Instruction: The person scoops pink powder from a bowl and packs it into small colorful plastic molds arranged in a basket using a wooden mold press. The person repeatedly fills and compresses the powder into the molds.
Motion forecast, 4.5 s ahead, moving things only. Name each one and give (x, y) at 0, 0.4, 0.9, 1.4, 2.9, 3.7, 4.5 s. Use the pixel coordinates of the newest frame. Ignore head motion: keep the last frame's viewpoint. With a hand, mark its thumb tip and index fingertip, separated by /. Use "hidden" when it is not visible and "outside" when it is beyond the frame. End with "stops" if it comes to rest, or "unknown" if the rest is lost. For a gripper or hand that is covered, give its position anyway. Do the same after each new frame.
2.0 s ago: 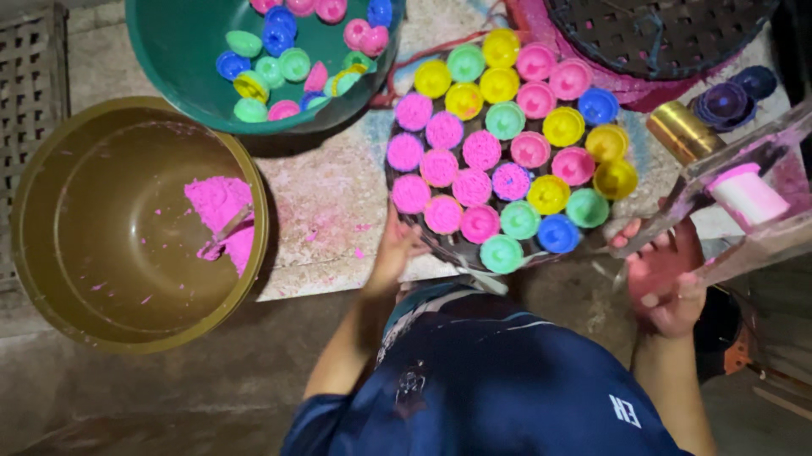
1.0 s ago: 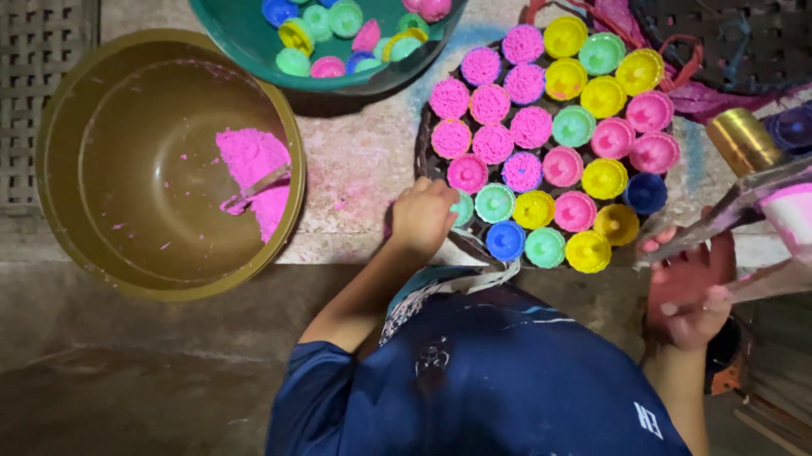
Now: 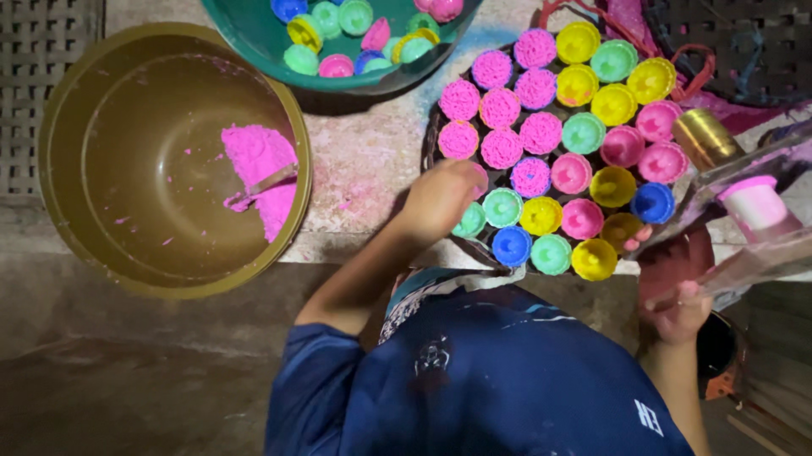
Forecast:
wooden press handle with brass barrel: (713, 180) (684, 173) (461, 224) (467, 193) (455, 175) (490, 145) (465, 155)
wooden press handle with white plunger: (769, 241) (743, 232) (523, 203) (516, 171) (494, 159) (538, 139) (494, 127)
left hand: (472, 199)/(479, 192) (458, 219)/(458, 216) (381, 112)/(466, 75) (387, 100)/(412, 94) (383, 69)/(408, 78) (425, 185)/(428, 149) (368, 53)/(400, 76)
right hand: (688, 284)/(681, 215) (665, 281)/(657, 209) (581, 235)/(519, 250) (569, 187)/(535, 218) (539, 188)/(529, 226) (571, 179)/(540, 183) (538, 143)/(553, 187)

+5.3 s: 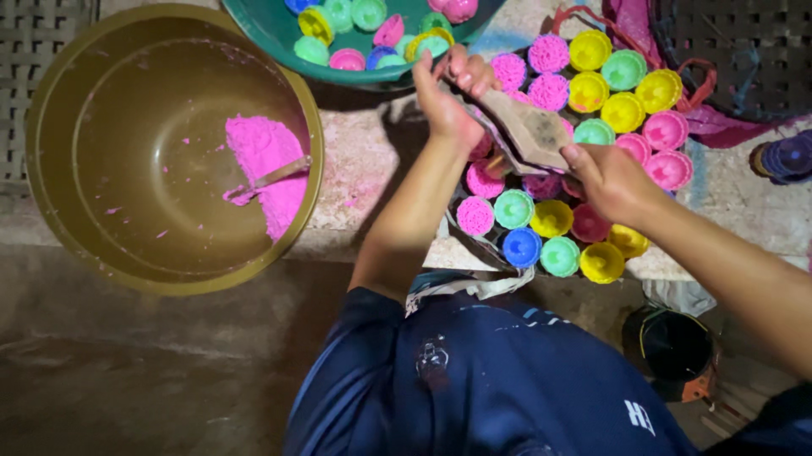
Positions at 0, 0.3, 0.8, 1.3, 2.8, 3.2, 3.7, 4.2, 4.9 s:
wooden press handle with brass barrel: (510, 157) (509, 162) (510, 149) (532, 132) outside (30, 319) (57, 323) (39, 305) (115, 259)
wooden press handle with white plunger: (534, 130) (535, 137) (535, 126) (562, 120) (196, 408) outside outside outside (92, 169)
pink-stained scooping stick: (272, 177) (272, 177) (272, 177) (272, 177) (272, 177) (278, 151) (281, 113) (319, 181) (226, 198)
left hand: (424, 51)/(451, 77) (422, 48)/(451, 76) (431, 39)/(457, 65) (484, 145)/(483, 113) outside/(136, 415) (83, 302)/(65, 275) (59, 279)/(10, 275) (54, 264)/outside (162, 255)/(104, 225)
right hand: (568, 152)/(573, 181) (567, 152)/(573, 182) (571, 143)/(575, 167) (593, 144)/(594, 169) (215, 356)/(215, 325) (200, 213)/(149, 181) (237, 150)/(202, 141) (272, 215)/(239, 212) (114, 254)/(99, 242)

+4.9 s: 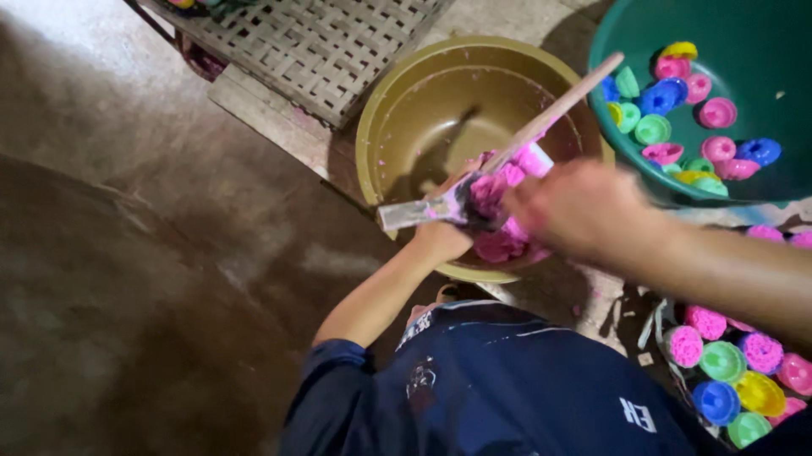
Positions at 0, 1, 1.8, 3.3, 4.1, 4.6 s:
wooden press handle with brass barrel: (472, 203) (448, 190) (431, 162) (777, 358) (806, 385) (782, 369)
wooden press handle with white plunger: (523, 142) (501, 127) (439, 72) outside outside outside
pink-stained scooping stick: (505, 203) (498, 191) (498, 178) (514, 168) stops
left hand: (501, 219)/(493, 178) (467, 201)/(461, 158) (449, 170)/(429, 125) (758, 395)/(796, 370) (809, 253)/outside (770, 242)/(799, 265)
right hand: (547, 207)/(529, 192) (571, 200)/(548, 179) (527, 214)/(516, 185) outside outside outside

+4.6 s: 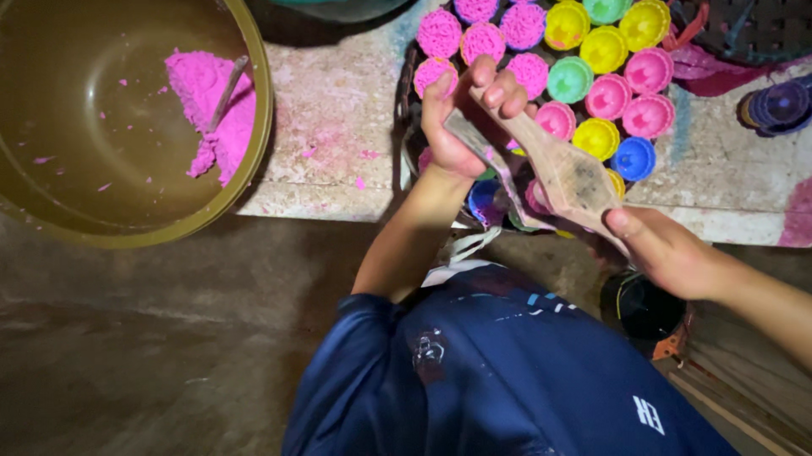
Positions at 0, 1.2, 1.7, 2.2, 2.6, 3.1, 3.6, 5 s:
wooden press handle with brass barrel: (520, 196) (515, 190) (525, 179) (599, 157) (630, 188) (648, 194) (514, 203) (507, 158)
wooden press handle with white plunger: (574, 180) (560, 173) (579, 176) (658, 177) (684, 213) (698, 225) (558, 181) (548, 144)
left hand: (442, 76)/(477, 89) (445, 57)/(475, 72) (481, 111)/(502, 133) (479, 234)/(490, 215) (492, 242)/(503, 232) (486, 229)/(497, 220) (452, 96)/(502, 73) (387, 67)/(439, 80)
right hand: (617, 212)/(589, 237) (600, 202)/(583, 236) (614, 212)/(587, 215) (675, 240)/(613, 216) (685, 268)/(631, 245) (693, 274)/(630, 254) (605, 203)/(561, 222) (599, 167)/(581, 193)

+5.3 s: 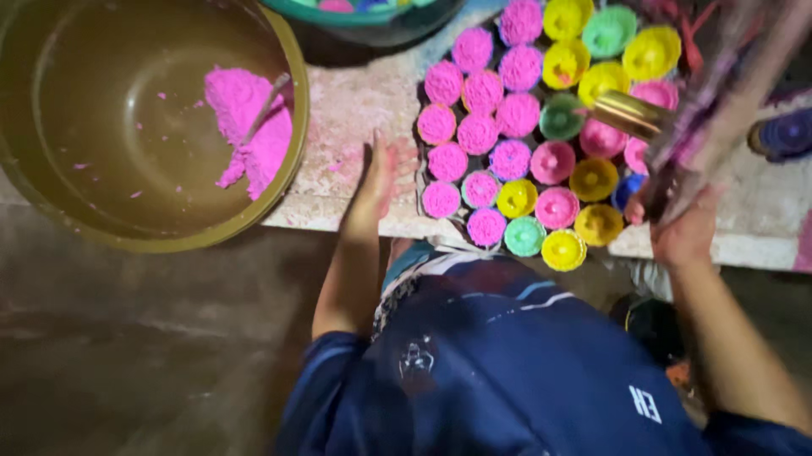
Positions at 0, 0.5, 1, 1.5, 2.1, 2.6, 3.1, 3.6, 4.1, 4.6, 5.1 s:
wooden press handle with brass barrel: (670, 133) (746, 153) (745, 142) (560, 164) (534, 158) (535, 153) (556, 132) (604, 118) (663, 174) (677, 193) (674, 188)
wooden press handle with white plunger: (710, 139) (777, 173) (775, 159) (603, 142) (567, 142) (568, 135) (587, 114) (642, 112) (695, 181) (708, 205) (708, 194)
left hand: (378, 140)/(408, 143) (377, 133)/(410, 135) (401, 126)/(426, 132) (529, 48)/(550, 35) (497, 35)/(500, 69) (498, 28)/(500, 62) outside/(527, 30) (493, 160)/(511, 123) (500, 179)/(491, 174) (499, 176)/(496, 170) (489, 166)/(494, 163)
right hand: (722, 184)/(656, 187) (733, 216)/(698, 188) (734, 193)/(700, 172) (642, 173)/(603, 202) (596, 171)/(583, 182) (601, 161)/(595, 177) (619, 145)/(611, 166) (662, 159)/(624, 172) (696, 227)/(638, 219) (704, 247)/(646, 235) (703, 242)/(645, 230)

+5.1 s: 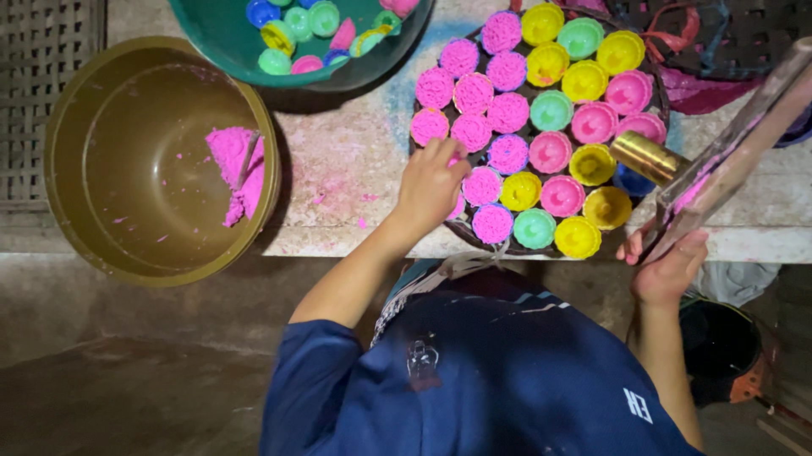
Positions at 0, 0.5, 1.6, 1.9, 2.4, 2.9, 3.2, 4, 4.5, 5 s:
wooden press handle with brass barrel: (675, 180) (684, 172) outside outside (130, 295) (102, 311) (106, 313) (138, 257) (130, 262) (104, 276)
wooden press handle with white plunger: (716, 184) (724, 174) outside (191, 369) (59, 215) (32, 246) (35, 243) (114, 176) (110, 177) (74, 186)
pink-stained scooping stick: (246, 162) (246, 162) (246, 162) (246, 162) (241, 187) (212, 167) (234, 189) (145, 230) (106, 262) (108, 261)
left hand: (462, 178)/(467, 175) (453, 193)/(464, 174) outside/(193, 443) (35, 421)/(92, 360) (154, 281)/(139, 272) (114, 275)/(50, 278) (120, 277)/(60, 278) (164, 255)/(105, 226) (149, 263)/(116, 233) (134, 274)/(70, 235)
right hand: (710, 239)/(652, 228) (716, 233)/(658, 222) outside/(240, 430) (193, 335)/(199, 309) (241, 193)/(232, 187) (211, 164)/(222, 162) (253, 210)/(255, 202) (160, 240)/(147, 222) (120, 270)/(91, 258) (135, 271)/(110, 257)

